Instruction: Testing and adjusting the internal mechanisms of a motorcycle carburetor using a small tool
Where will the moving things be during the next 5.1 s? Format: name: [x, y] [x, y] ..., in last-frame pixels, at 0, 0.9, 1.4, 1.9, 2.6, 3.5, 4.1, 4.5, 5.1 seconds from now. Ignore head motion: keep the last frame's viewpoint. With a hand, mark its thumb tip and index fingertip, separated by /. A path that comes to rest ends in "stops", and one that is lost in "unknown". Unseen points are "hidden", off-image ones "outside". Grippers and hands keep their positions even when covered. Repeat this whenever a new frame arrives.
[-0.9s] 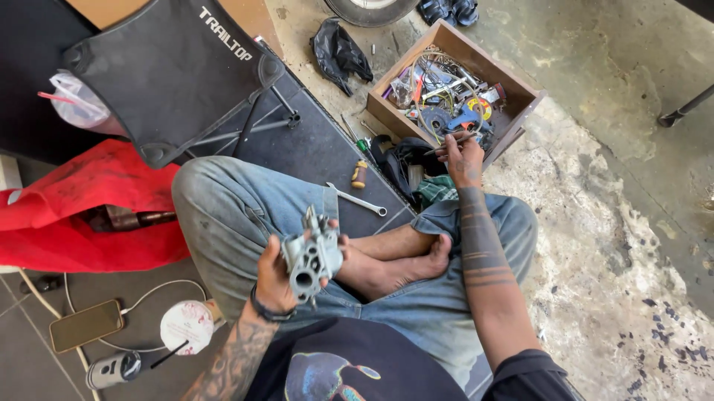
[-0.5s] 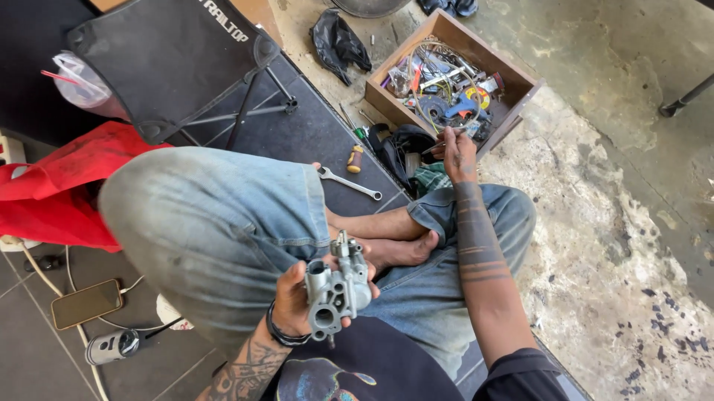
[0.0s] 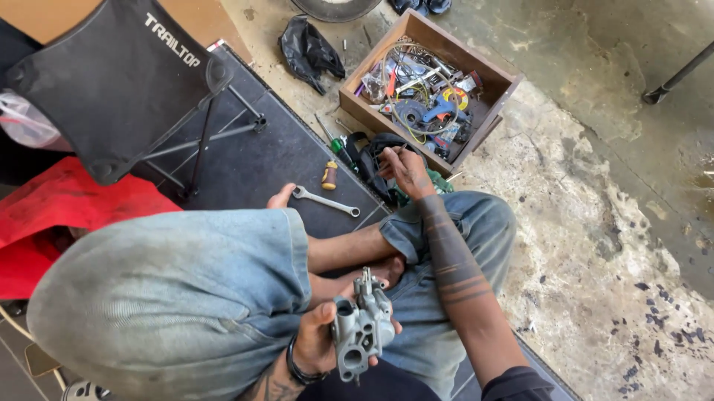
gray metal carburetor: [363, 326] [376, 264] [342, 251] [354, 135] [347, 126] [341, 130] [342, 130] [330, 120] [334, 122]
thin metal rod tool: [390, 159] [377, 139] [397, 115] [419, 129] [388, 130] [365, 144] [364, 153] [430, 122] [360, 144]
left hand: [330, 306]/[379, 281] [351, 235]/[397, 229] [307, 228]/[366, 204] [337, 97]/[364, 97] [336, 99]/[344, 99] [335, 117]/[337, 108] [333, 117]/[339, 106] [314, 106]/[320, 95] [318, 110]/[330, 93]
right hand: [387, 151]/[382, 162] [378, 137]/[377, 137] [415, 133]/[407, 115] [423, 144]/[407, 146] [395, 147]/[390, 143] [380, 143]/[375, 147] [376, 155]/[369, 163] [428, 133]/[419, 138] [375, 149]/[367, 149]

